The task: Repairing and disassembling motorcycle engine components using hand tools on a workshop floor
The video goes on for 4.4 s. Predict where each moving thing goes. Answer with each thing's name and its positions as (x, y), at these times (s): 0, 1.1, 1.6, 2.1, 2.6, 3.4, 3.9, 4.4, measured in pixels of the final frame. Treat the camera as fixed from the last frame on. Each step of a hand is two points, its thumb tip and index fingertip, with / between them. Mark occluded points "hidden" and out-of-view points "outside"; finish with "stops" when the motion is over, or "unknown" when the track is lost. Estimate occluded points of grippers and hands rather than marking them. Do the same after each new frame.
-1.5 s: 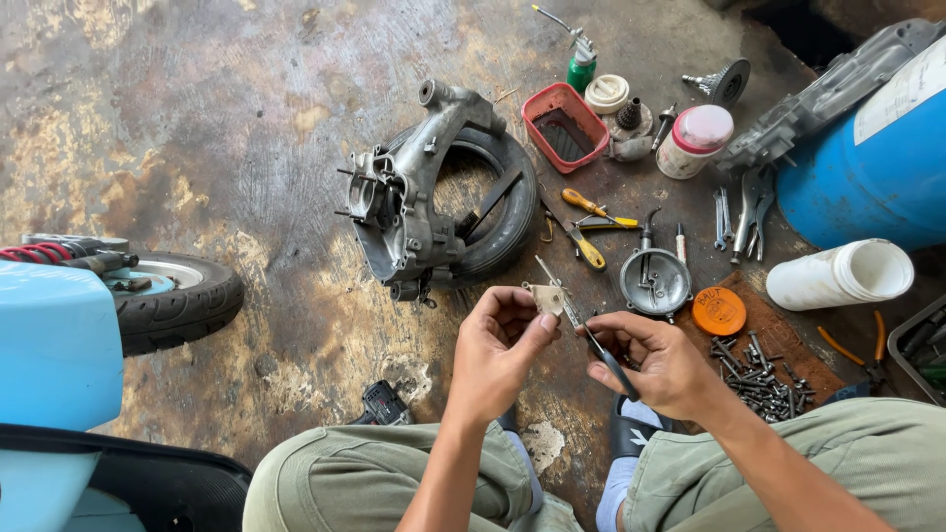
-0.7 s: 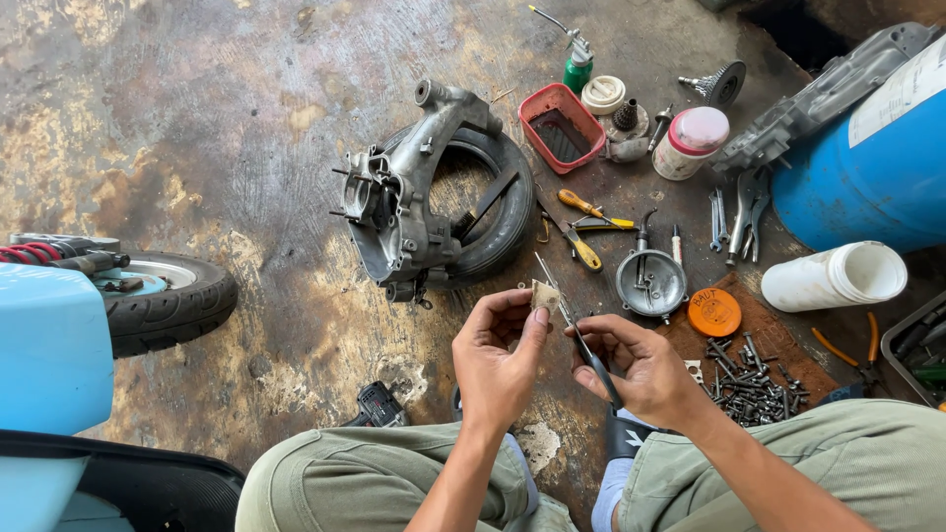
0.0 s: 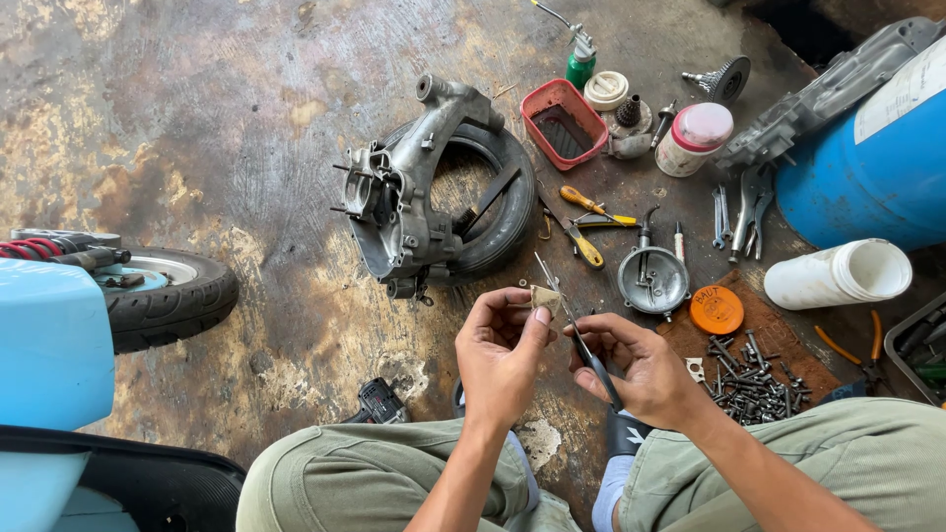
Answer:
left hand: (545, 312)/(530, 297) (545, 314)/(530, 303) (545, 314)/(531, 304) (543, 313)/(530, 301) (540, 311)/(530, 297) (534, 308)/(532, 295) (530, 306)/(530, 292) (527, 304)/(524, 293)

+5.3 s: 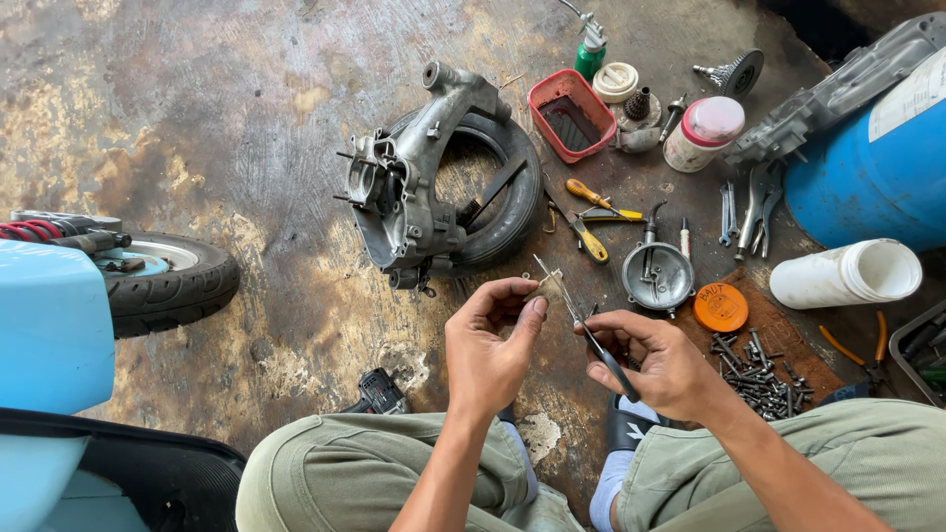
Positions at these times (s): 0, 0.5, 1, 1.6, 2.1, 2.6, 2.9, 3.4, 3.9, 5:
left hand: (542, 303)/(534, 288) (540, 303)/(534, 287) (538, 302)/(532, 284) (544, 310)/(523, 286) (542, 310)/(517, 282) (540, 309)/(513, 280) (540, 309)/(513, 280) (540, 309)/(514, 279) (534, 304)/(514, 282) (537, 298)/(547, 301)

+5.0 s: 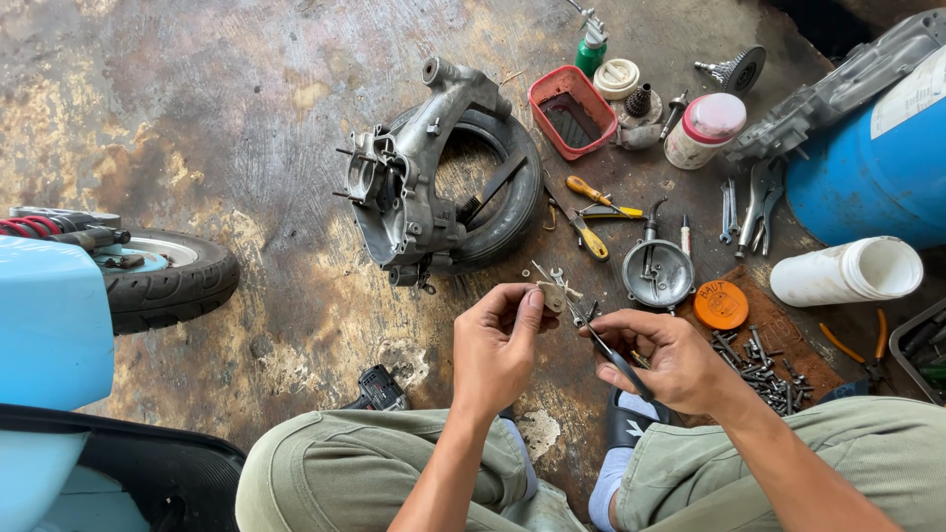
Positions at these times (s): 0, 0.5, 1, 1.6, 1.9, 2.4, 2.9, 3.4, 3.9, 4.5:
left hand: (537, 295)/(548, 298) (536, 295)/(545, 298) (535, 296)/(544, 297) (534, 296)/(544, 299) (538, 299)/(545, 294) (554, 307)/(547, 293) stops

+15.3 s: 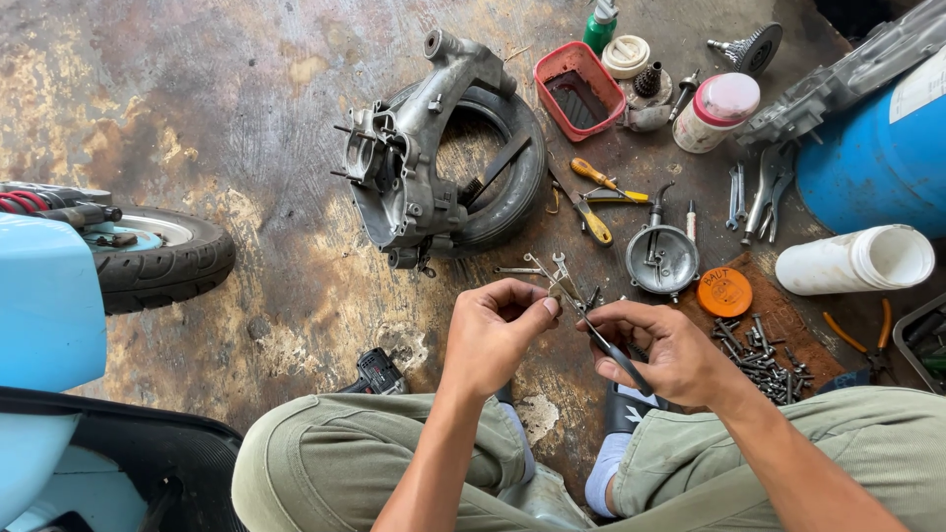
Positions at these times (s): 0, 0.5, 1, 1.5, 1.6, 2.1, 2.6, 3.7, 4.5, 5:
left hand: (553, 310)/(551, 307) (549, 313)/(551, 311) (557, 309)/(555, 295) (566, 294)/(556, 278) (565, 296)/(555, 279) (564, 298)/(554, 281) stops
right hand: (598, 368)/(585, 331) (601, 365)/(588, 331) (604, 355)/(592, 320) (601, 353)/(591, 312) (598, 355)/(590, 313) (597, 355)/(585, 315) (598, 356)/(587, 316) stops

